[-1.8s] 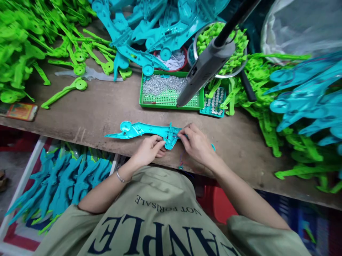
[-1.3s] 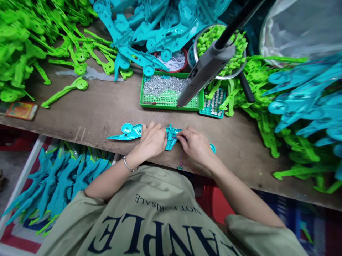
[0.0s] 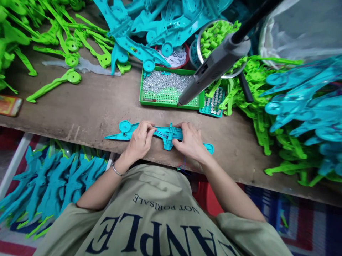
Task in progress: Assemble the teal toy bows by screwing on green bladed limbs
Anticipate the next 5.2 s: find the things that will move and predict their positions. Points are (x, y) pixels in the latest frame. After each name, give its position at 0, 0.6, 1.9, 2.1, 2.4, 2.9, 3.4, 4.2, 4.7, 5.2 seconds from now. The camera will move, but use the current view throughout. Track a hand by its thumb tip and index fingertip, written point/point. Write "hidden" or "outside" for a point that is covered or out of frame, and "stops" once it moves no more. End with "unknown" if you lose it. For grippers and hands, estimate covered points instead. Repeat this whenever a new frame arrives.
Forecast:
teal toy bow body: (168, 135) (171, 135) (171, 135) (173, 132) (173, 133) (187, 145) (172, 146) (192, 143) (192, 140) (191, 140)
green bow limb half: (55, 84) (55, 84) (55, 84) (55, 84) (55, 84) (55, 84) (55, 84) (127, 140) (131, 136) (132, 133)
left hand: (153, 130)/(154, 132) (147, 129)/(148, 131) (108, 121)/(101, 125) (105, 120)/(99, 125) (101, 120)/(96, 126) (120, 125)/(121, 131) (111, 117)/(115, 111) (121, 139)/(127, 142) (127, 135)/(136, 138) (138, 148)/(145, 135)
right hand: (175, 139)/(175, 129) (181, 135)/(178, 130) (193, 143)/(188, 143) (193, 134)/(188, 131) (194, 134)/(189, 126) (186, 148)/(190, 121) (159, 130)/(157, 126) (167, 127)/(164, 125) stops

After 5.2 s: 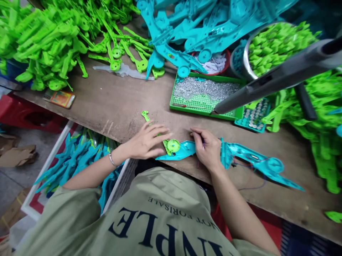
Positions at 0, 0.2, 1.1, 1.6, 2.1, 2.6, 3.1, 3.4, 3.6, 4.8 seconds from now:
teal toy bow body: (226, 152) (227, 153) (219, 153) stops
left hand: (162, 150)/(172, 137) (168, 166)/(172, 138) (157, 140)/(157, 143) (149, 139)/(148, 133) (153, 138)/(149, 130) (163, 141)/(156, 132) (165, 140)/(156, 134) (165, 143)/(157, 133) (165, 142)/(157, 134) (159, 138)/(154, 132)
right hand: (194, 133)/(188, 131) (195, 133)/(189, 131) (158, 139)/(161, 138) (159, 136)/(162, 140) (161, 137)/(163, 140) (161, 138)/(164, 141) (166, 143)/(162, 140) (165, 146)/(162, 142) (165, 151)/(161, 141) (157, 131)/(155, 132)

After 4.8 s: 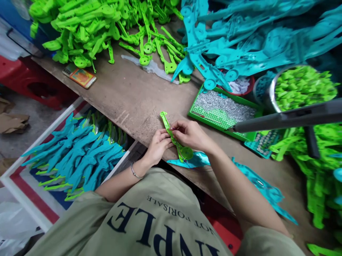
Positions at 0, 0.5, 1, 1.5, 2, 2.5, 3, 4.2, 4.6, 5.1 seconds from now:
right hand: (174, 132)/(170, 132) (172, 133)/(168, 135) (176, 128)/(167, 126) (170, 129)/(162, 129) (171, 128)/(165, 126) (171, 128)/(166, 122) (171, 130)/(168, 120) (171, 129)/(168, 122) stops

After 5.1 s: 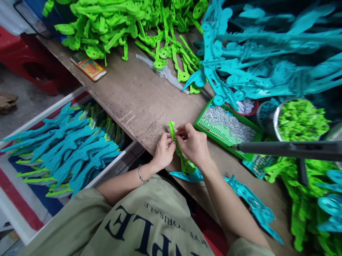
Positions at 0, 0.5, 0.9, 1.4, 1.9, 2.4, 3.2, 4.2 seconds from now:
green bow limb half: (178, 148) (177, 147) (174, 142) (177, 147) (175, 144) (175, 146) (175, 146) (173, 142)
left hand: (176, 142)/(175, 138) (175, 142)/(174, 137) (178, 140)/(174, 139) (181, 142)/(176, 137) (187, 153)/(177, 139) (187, 156)/(177, 138) (186, 154)/(172, 128) (189, 175)/(193, 162)
right hand: (178, 137)/(176, 132) (179, 140)/(175, 135) (175, 145)/(167, 142) (201, 158)/(196, 154) (187, 166)/(181, 162) (194, 163)/(189, 163) (197, 169)/(192, 168) (202, 164)/(199, 165)

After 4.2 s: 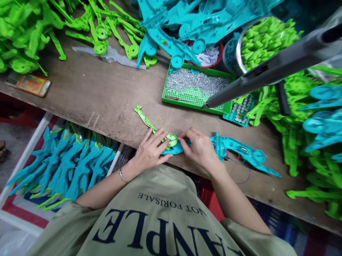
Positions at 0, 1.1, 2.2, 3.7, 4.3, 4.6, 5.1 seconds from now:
translucent gray plastic blade: (125, 60) (125, 60) (125, 60) (121, 67) (143, 131) (147, 132) (149, 133)
left hand: (171, 154)/(172, 140) (175, 152)/(182, 141) (174, 152)/(182, 140) (119, 71)/(124, 69) (145, 129)/(132, 115) (147, 130)/(130, 111) (150, 131)/(132, 110)
right hand: (181, 138)/(180, 140) (188, 140)/(183, 141) (203, 139)/(198, 140) (202, 143)/(197, 142) stops

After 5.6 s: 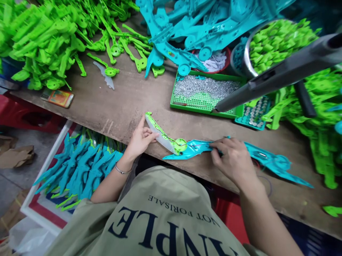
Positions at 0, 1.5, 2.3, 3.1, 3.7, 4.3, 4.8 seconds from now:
green bow limb cover half: (103, 64) (103, 64) (144, 94) (180, 123) (159, 130) (161, 132) (162, 132)
left hand: (160, 135)/(144, 113) (124, 98)/(121, 84) (148, 133)/(151, 122) (145, 114)/(146, 106) (141, 112)/(145, 105) (151, 116)/(145, 105) (150, 116)/(145, 105)
right hand: (213, 147)/(208, 147) (212, 148)/(208, 147) (199, 132)/(192, 127) (184, 135)/(180, 127) (166, 138)/(162, 134) (164, 133)/(161, 133) (154, 129)/(154, 119)

